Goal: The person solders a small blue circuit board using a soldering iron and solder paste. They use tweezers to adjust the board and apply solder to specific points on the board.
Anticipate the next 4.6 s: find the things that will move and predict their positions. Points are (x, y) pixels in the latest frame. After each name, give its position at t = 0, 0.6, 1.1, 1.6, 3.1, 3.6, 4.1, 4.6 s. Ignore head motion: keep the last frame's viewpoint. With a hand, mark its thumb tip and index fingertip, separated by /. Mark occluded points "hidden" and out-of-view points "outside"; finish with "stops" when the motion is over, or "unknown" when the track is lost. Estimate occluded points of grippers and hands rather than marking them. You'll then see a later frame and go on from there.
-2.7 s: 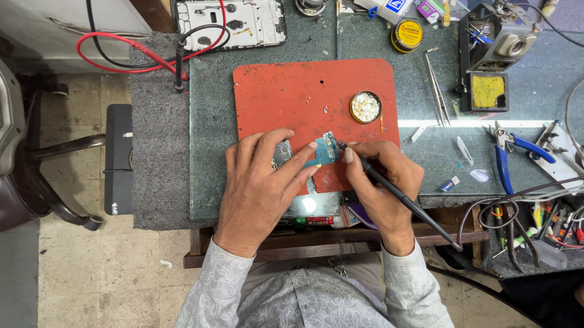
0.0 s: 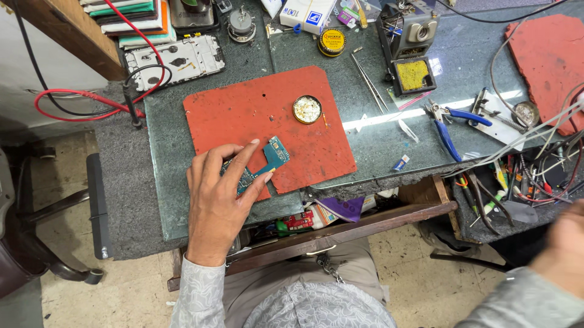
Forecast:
metal tweezers: (369, 83) (369, 83) (371, 84) (334, 167) (315, 163) stops
left hand: (270, 178)/(254, 142) (271, 176)/(259, 151) (273, 181)/(264, 155) (278, 184)/(269, 151) stops
right hand: outside (373, 103)/(381, 86) (392, 105)/(389, 92) (314, 162)/(320, 158) (300, 163)/(304, 155) (300, 162)/(305, 157) stops

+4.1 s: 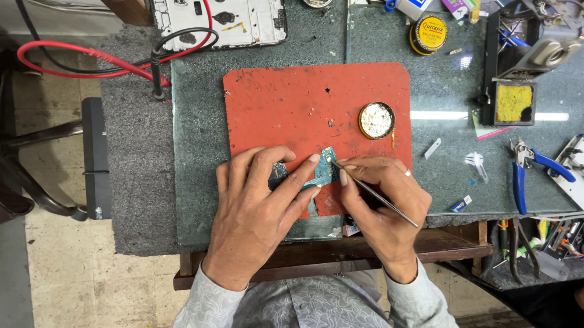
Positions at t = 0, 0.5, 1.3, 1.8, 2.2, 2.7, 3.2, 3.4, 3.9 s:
metal tweezers: (375, 193) (372, 190) (374, 190) (383, 188) (361, 211) (410, 180) (406, 180) (407, 179) (424, 168)
left hand: (316, 198)/(317, 158) (316, 198)/(317, 160) (317, 198)/(316, 158) (316, 199)/(312, 154) (308, 197)/(308, 180) (276, 174)/(277, 168) (116, 166)/(78, 139) (184, 174)/(145, 144) (283, 206)/(268, 165)
right hand: (344, 174)/(353, 171) (343, 171)/(352, 167) (343, 172)/(352, 166) (350, 168)/(359, 164) (326, 201)/(334, 192) (379, 166)/(386, 157) (376, 167)/(382, 160) (378, 166)/(386, 159) (406, 163)/(402, 152)

